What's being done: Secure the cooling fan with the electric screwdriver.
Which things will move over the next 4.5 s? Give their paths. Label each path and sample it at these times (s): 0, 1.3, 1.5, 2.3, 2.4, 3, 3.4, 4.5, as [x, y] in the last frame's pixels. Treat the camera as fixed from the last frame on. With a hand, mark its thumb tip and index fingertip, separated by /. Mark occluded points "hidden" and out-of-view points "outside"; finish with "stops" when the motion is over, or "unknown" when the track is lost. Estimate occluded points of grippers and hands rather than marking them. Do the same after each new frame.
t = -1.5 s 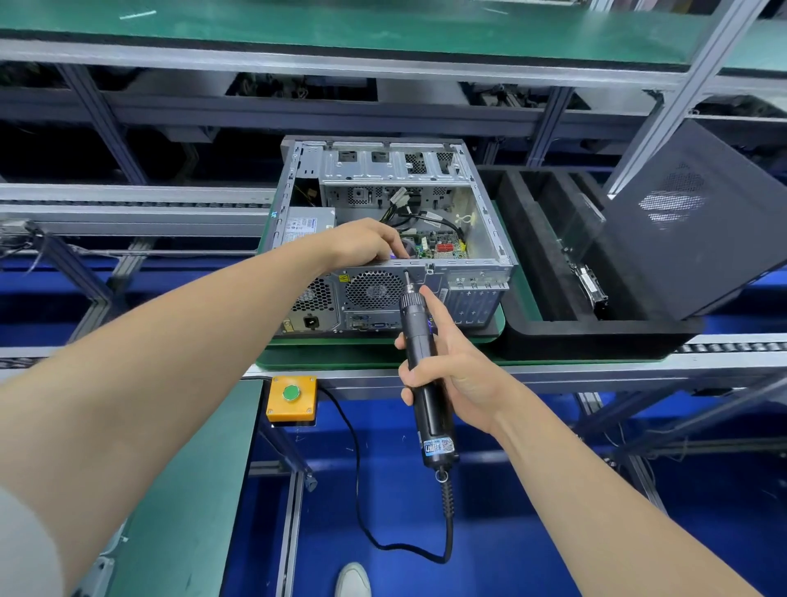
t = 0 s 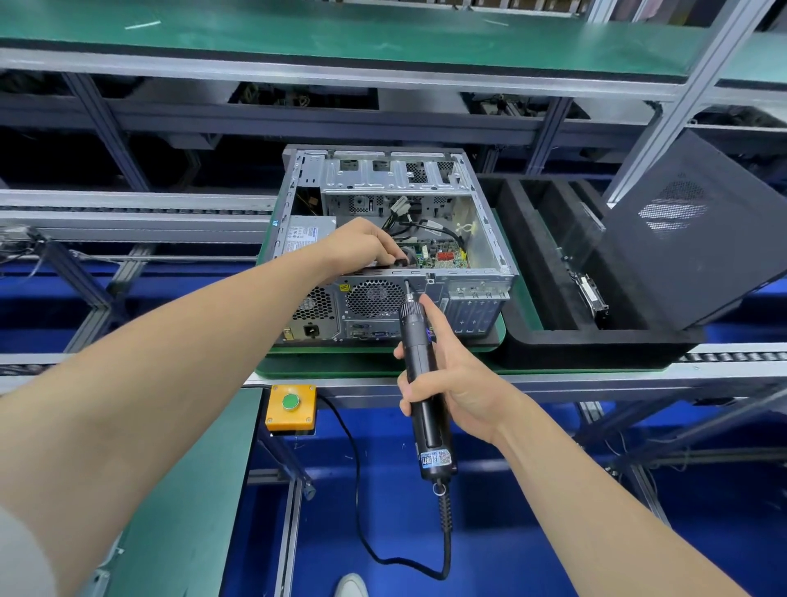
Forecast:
left hand: [386, 260]/[405, 265] [388, 260]/[404, 265] [389, 264]/[403, 270] [381, 254]/[407, 255] [380, 258]/[405, 264] [367, 259]/[405, 276] [388, 265]/[400, 283] [413, 284]/[398, 288]

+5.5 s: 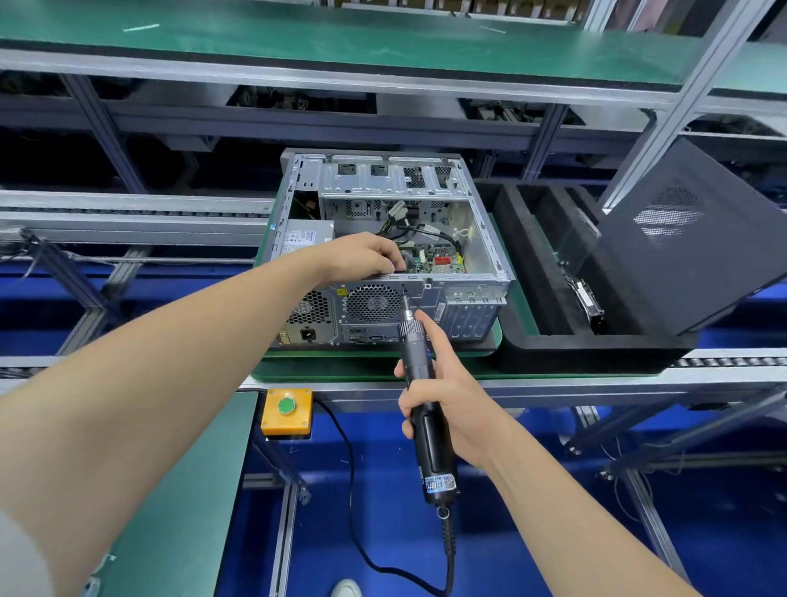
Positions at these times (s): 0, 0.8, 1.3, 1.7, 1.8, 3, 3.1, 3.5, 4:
black electric screwdriver: [424, 404] [439, 388] [418, 361] [411, 350] [406, 349] [425, 414] stops
left hand: [390, 268]/[402, 275] [394, 257]/[403, 271] [409, 248]/[418, 261] [409, 238]/[415, 254] [409, 240]/[413, 255] [367, 276]/[396, 278] [364, 276]/[394, 278] stops
right hand: [399, 409]/[405, 312] [412, 390]/[420, 291] [390, 360]/[403, 262] [379, 349]/[399, 250] [373, 347]/[398, 251] [399, 411]/[408, 320] stops

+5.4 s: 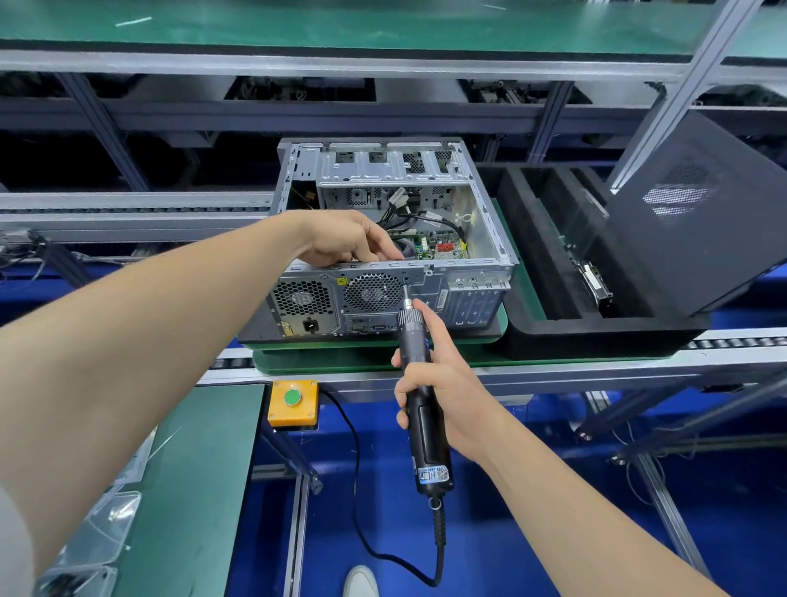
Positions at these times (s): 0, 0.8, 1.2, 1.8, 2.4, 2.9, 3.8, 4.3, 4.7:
left hand: [362, 262]/[392, 265] [365, 264]/[396, 263] [362, 266]/[393, 270] [364, 267]/[401, 266] [368, 265]/[401, 266] [369, 266]/[400, 265] [370, 265]/[400, 260] [370, 266]/[399, 262] [388, 278]/[398, 267]

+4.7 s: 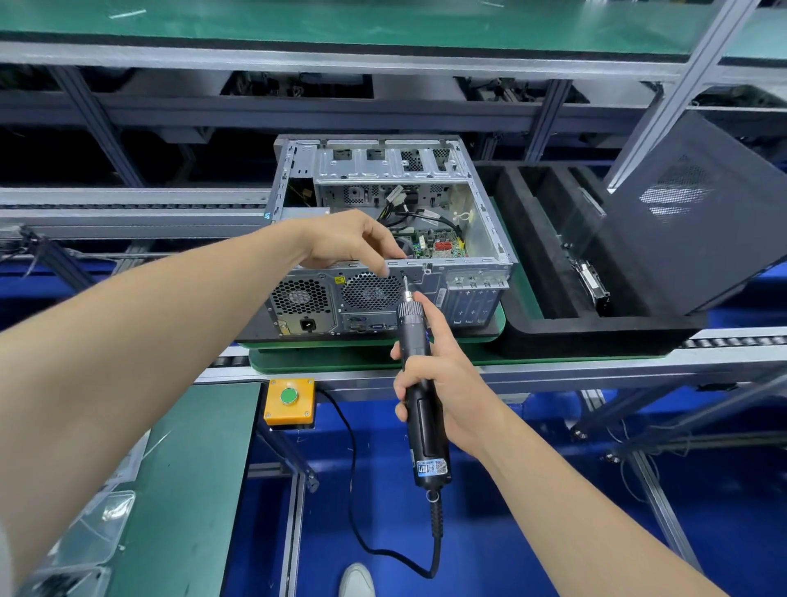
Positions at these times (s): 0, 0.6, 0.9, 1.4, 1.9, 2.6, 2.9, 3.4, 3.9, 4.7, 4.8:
left hand: [386, 277]/[396, 265] [402, 280]/[397, 269] [401, 280]/[398, 267] [407, 270]/[400, 266] [393, 277]/[400, 267] [399, 274]/[400, 266] [403, 274]/[400, 266] [405, 248]/[404, 262] [411, 258]/[405, 269] [402, 245]/[399, 259] [395, 255]/[397, 264]

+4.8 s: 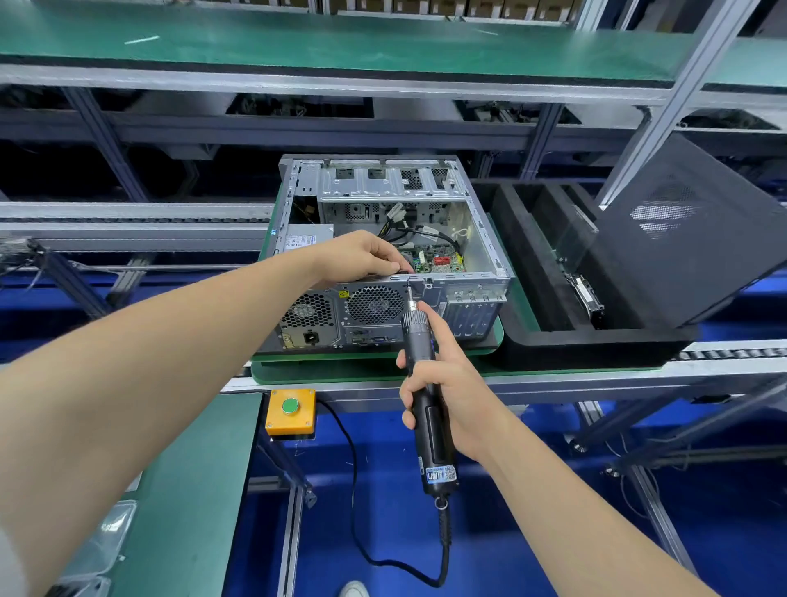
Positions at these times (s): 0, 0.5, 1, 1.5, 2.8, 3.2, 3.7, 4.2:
left hand: [395, 269]/[398, 278] [394, 270]/[404, 276] [398, 268]/[409, 272] [403, 282]/[410, 275] [396, 290]/[411, 274] [402, 292]/[409, 274] [402, 293]/[410, 273] [406, 281]/[412, 273]

